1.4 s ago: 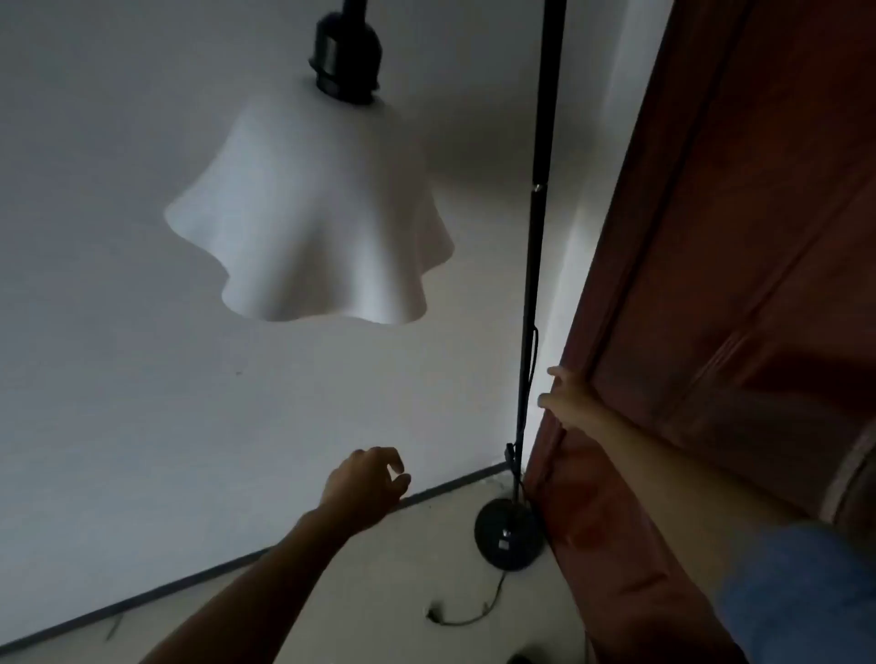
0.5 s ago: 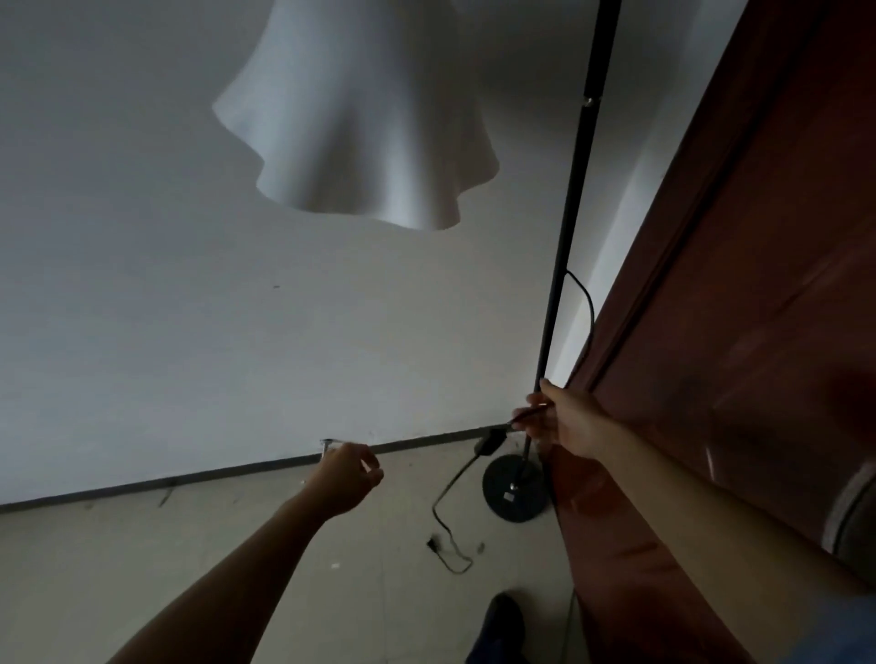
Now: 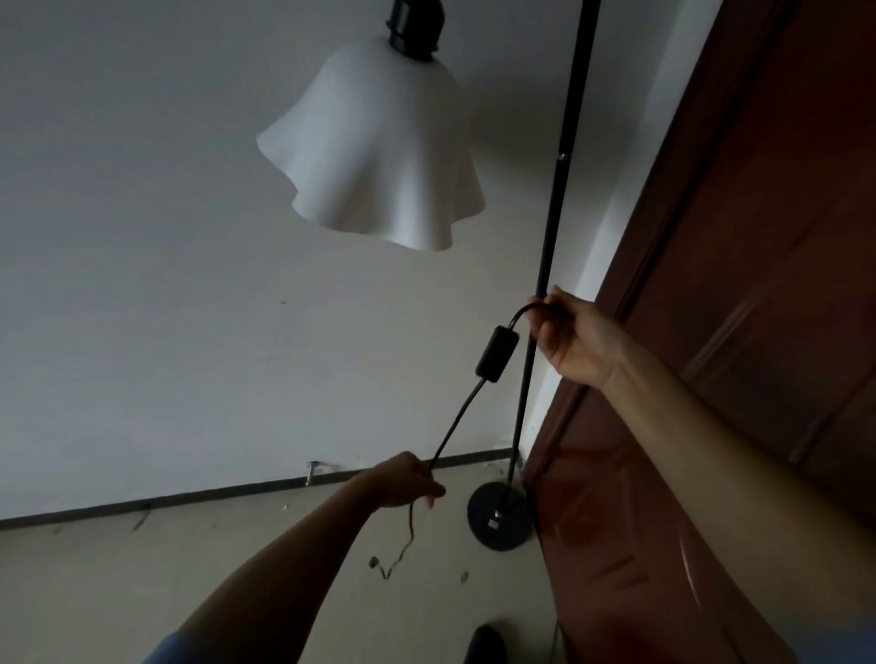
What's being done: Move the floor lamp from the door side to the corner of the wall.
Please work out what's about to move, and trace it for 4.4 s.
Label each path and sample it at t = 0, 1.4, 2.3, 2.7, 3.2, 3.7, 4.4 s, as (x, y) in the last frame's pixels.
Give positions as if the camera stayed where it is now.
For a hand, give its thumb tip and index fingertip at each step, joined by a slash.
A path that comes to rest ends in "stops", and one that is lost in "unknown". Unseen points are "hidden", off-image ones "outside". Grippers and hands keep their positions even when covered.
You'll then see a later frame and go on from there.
black floor lamp with white shade: (550, 246) (495, 256) outside outside outside outside outside
black power cord with switch and plug: (472, 394) (401, 388) outside outside outside outside outside
left hand: (443, 490)/(433, 504) (340, 382)/(348, 388) outside outside outside outside outside
right hand: (549, 293)/(548, 304) (469, 307)/(491, 324) outside outside outside outside outside

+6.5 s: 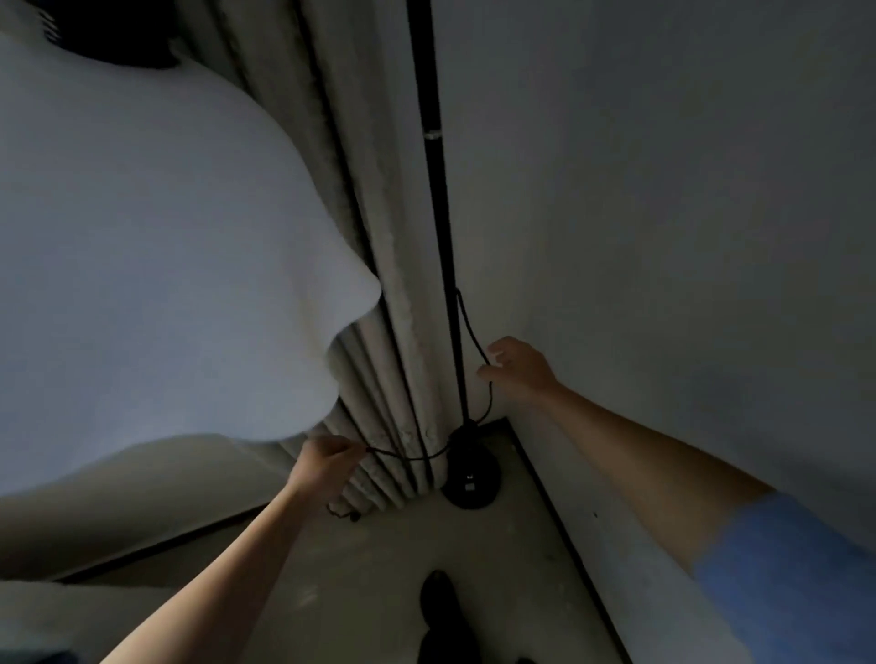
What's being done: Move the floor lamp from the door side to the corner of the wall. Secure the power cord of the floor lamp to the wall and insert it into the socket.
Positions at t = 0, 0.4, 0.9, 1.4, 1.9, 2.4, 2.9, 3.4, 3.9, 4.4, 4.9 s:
black power cord with switch and plug: (411, 459) (468, 439) (513, 437) (509, 474) (511, 470) (519, 471) (540, 470) (561, 455) (564, 456) (597, 455) (589, 488)
left hand: (361, 450)/(359, 462) (414, 481)/(414, 492) (480, 508)/(482, 512) (522, 506)/(520, 509) (521, 483)/(522, 498) (518, 463)/(521, 471) (538, 462)/(537, 465) (557, 454)/(556, 456) (556, 454)/(555, 457) (556, 460)/(554, 464) (610, 529)/(626, 527)
right hand: (474, 371)/(485, 354) (554, 447)/(565, 438) (561, 577)/(566, 576) (542, 568)/(558, 555) (513, 539)/(535, 515) (543, 518)/(541, 523) (569, 494)/(573, 495) (601, 465)/(609, 469) (600, 481)/(602, 485) (599, 548)/(593, 553) (633, 577)/(632, 573)

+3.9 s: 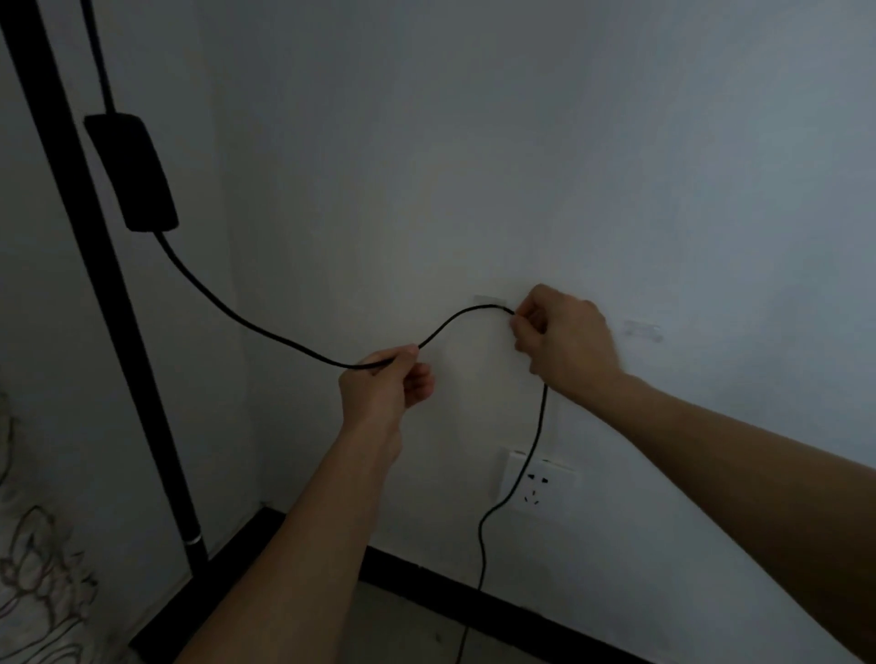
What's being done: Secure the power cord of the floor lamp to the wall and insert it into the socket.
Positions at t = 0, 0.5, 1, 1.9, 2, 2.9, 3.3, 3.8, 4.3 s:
black power cord with switch and plug: (431, 337) (474, 304) (519, 308) (517, 310) (516, 310) (549, 316) (546, 315) (541, 313) (539, 308)
left hand: (415, 349)/(417, 352) (423, 356)/(424, 364) (600, 353)/(611, 327) (604, 326)/(594, 331) (604, 326)/(594, 329) (607, 560)/(605, 535) (640, 559)/(648, 593) (563, 552)/(565, 571) (511, 563)/(505, 578)
right hand: (514, 315)/(519, 324) (587, 471)/(588, 491) (689, 405)/(678, 407) (704, 354)/(707, 368) (701, 379)/(706, 400) (652, 458)/(654, 484) (661, 450)/(662, 491) (684, 454)/(683, 486) (646, 469)/(639, 501)

